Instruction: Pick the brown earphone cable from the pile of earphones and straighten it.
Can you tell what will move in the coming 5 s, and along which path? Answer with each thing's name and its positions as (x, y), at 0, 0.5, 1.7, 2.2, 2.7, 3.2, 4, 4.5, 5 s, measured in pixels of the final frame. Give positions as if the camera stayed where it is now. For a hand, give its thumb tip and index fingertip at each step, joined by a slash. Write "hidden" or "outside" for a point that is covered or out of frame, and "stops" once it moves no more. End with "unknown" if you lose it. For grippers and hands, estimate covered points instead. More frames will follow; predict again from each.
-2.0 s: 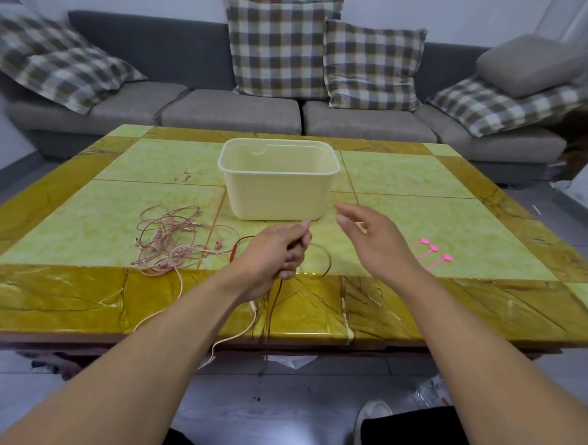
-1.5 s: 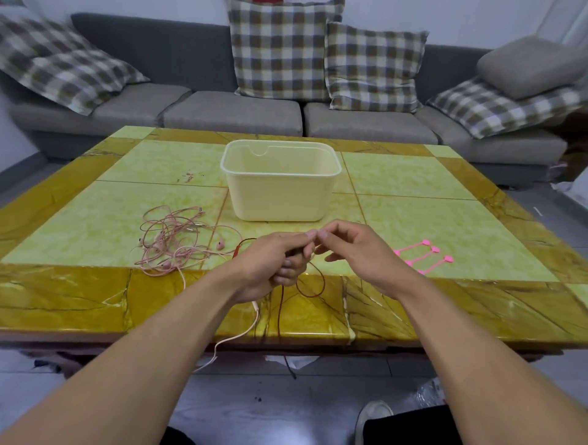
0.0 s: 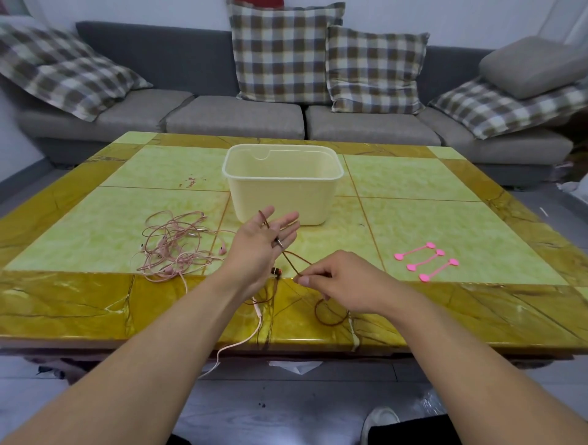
brown earphone cable: (287, 257) (306, 257) (311, 262) (311, 259) (284, 237) (307, 243) (311, 256) (304, 256) (303, 253)
left hand: (274, 228)/(273, 209) (299, 248)/(328, 270) (310, 239)/(329, 261) (310, 237)/(335, 243) (288, 251)/(298, 223) (306, 225)/(329, 228) (309, 231)/(299, 258) (303, 228)/(280, 249) (301, 229)/(324, 227)
right hand: (300, 275)/(292, 277) (322, 228)/(320, 236) (326, 226)/(324, 234) (337, 220)/(330, 227) (305, 255)/(308, 269) (313, 233)/(310, 244) (316, 227)/(316, 246) (303, 234)/(303, 236) (317, 254)/(313, 272)

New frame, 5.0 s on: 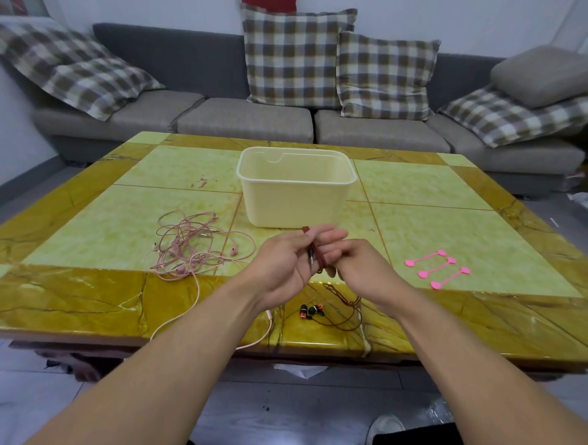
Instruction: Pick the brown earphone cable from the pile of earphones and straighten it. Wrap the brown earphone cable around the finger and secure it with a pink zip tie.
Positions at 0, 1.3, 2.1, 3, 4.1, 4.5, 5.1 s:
brown earphone cable: (316, 257) (298, 242) (300, 268) (324, 281) (330, 265) (340, 264) (359, 274)
left hand: (316, 232)/(338, 231) (298, 212)/(317, 204) (319, 241)/(304, 263) (330, 249)/(309, 283) (331, 228)/(338, 281) (334, 255)/(333, 283) (355, 257)/(351, 292)
right hand: (330, 258)/(326, 275) (328, 252)/(321, 268) (328, 242)/(325, 250) (329, 284)/(329, 275) (337, 254)/(342, 258) (344, 267)/(347, 264) (367, 265)/(374, 267)

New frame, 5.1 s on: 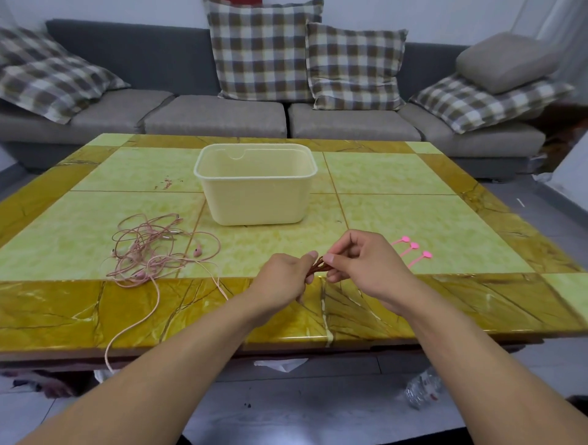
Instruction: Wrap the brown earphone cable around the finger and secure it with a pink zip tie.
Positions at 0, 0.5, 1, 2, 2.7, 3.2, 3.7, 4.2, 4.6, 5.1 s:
brown earphone cable: (318, 266) (337, 258) (330, 254) (316, 255) (308, 224) (325, 263) (320, 266) (305, 279) (287, 238) (306, 241)
pink zip tie: (416, 261) hidden hidden (311, 241) (304, 236) (316, 251) (322, 254) (313, 261) (289, 240) (303, 238)
left hand: (314, 250)/(310, 285) (324, 244)/(327, 273) (316, 250)/(323, 272) (310, 244)/(334, 250) (295, 219)/(316, 236) (322, 247)/(310, 278) (316, 247)/(314, 263) (307, 259)/(312, 269) (283, 225)/(296, 231) (303, 227)/(309, 236)
right hand: (325, 257)/(331, 258) (398, 257)/(390, 252) (398, 275)/(407, 274) (311, 236)/(313, 236) (310, 249)/(307, 256) (327, 255)/(324, 256) (319, 262)/(322, 254) (309, 259)/(309, 260) (296, 250)/(293, 247) (315, 243)/(303, 235)

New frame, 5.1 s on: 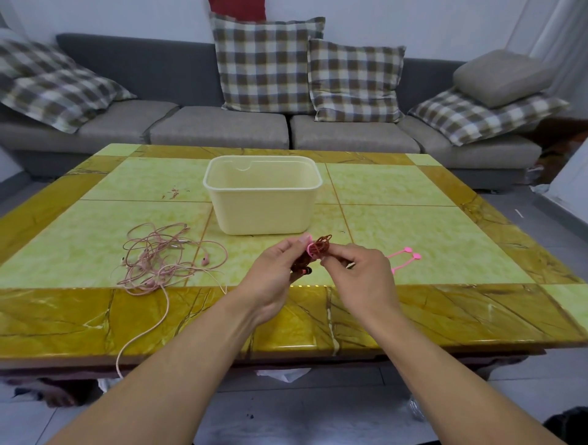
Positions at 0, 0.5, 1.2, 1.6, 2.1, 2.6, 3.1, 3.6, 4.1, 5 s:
brown earphone cable: (313, 251) (318, 259) (306, 273) (317, 273) (314, 277) (316, 279) (314, 281) (316, 264) (314, 266) (312, 275)
pink zip tie: (311, 249) (311, 248) (308, 257) (313, 260) (313, 259) (314, 261) (315, 268) (320, 265) (322, 262) (311, 270)
left hand: (310, 238)/(316, 247) (311, 243)/(316, 250) (307, 261)/(311, 259) (310, 267)/(317, 262) (312, 263)/(317, 263) (313, 267)/(318, 264) (311, 276)/(319, 269) (321, 283)/(309, 258) (310, 277)/(308, 264) (299, 265)/(300, 267)
right hand: (322, 253)/(311, 245) (324, 258)/(318, 249) (305, 259)/(305, 253) (317, 258)/(316, 251) (315, 259)/(318, 262) (310, 260)/(316, 256) (313, 268)/(317, 264) (318, 267)/(318, 265) (323, 262)/(323, 266) (313, 262)/(319, 267)

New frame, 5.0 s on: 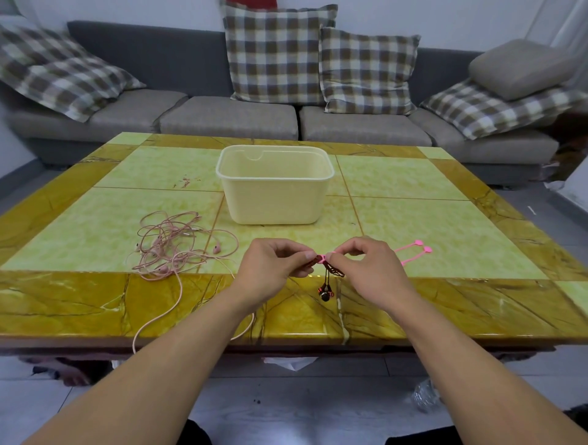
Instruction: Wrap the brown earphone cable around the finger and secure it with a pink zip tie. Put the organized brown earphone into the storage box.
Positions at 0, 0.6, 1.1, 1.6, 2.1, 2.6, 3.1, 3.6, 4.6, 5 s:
brown earphone cable: (324, 264) (325, 261) (320, 252) (306, 236) (312, 227) (314, 222) (314, 213) (282, 206) hidden hidden
pink zip tie: (323, 260) (323, 251) (327, 242) (311, 228) (309, 226) (314, 225) (313, 214) (284, 209) hidden hidden
cream plastic storage box: (276, 185) (276, 185) (276, 185) (276, 185) (276, 185) (276, 177) (294, 206) (311, 219) (296, 199) (283, 186)
left hand: (311, 254)/(312, 256) (309, 252)/(306, 253) (306, 246)/(298, 241) (273, 221)/(279, 226) (265, 175)/(280, 201) (265, 197)/(279, 207) (277, 249)/(289, 254) (289, 260)/(304, 266) (282, 202)/(298, 215) (240, 238)/(249, 231)
right hand: (325, 252)/(332, 257) (310, 262)/(315, 262) (315, 249)/(318, 251) (301, 235)/(302, 231) (308, 227)/(306, 219) (308, 229)/(319, 216) (311, 216)/(308, 205) (288, 212)/(278, 204) (304, 203)/(304, 202) (292, 188)/(296, 172)

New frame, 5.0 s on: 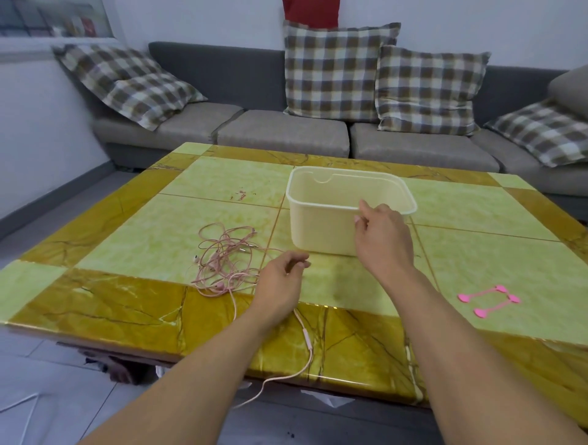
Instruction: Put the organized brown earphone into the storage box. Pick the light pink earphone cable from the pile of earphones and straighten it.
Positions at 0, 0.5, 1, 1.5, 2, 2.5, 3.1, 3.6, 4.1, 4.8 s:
cream plastic storage box: (347, 211) (332, 194) stops
light pink earphone cable: (231, 292) (293, 315) (353, 258) (353, 308) (321, 323) (342, 299) (347, 310) (335, 338) (334, 304) (375, 316)
darker pink earphone cable: (224, 258) (224, 258) (222, 244) (257, 269) (245, 262) (250, 260) (246, 255) (252, 265) (248, 274) (260, 280)
left hand: (299, 262)/(308, 256) (282, 264)/(277, 251) (252, 245)/(255, 250) (249, 261)/(237, 242) (295, 290)/(282, 290) (282, 283)/(272, 267) (255, 268)/(247, 248) (268, 273)/(252, 263) (257, 271)/(251, 278) (271, 291)/(289, 245)
right hand: (360, 214)/(363, 197) (289, 329)/(303, 323) (412, 250)/(400, 245) (405, 253)/(407, 257) (306, 302)/(309, 300) (351, 246)/(348, 251) (375, 269)/(376, 266) (314, 269)/(315, 242) (322, 257)/(321, 264) (400, 254)/(391, 251)

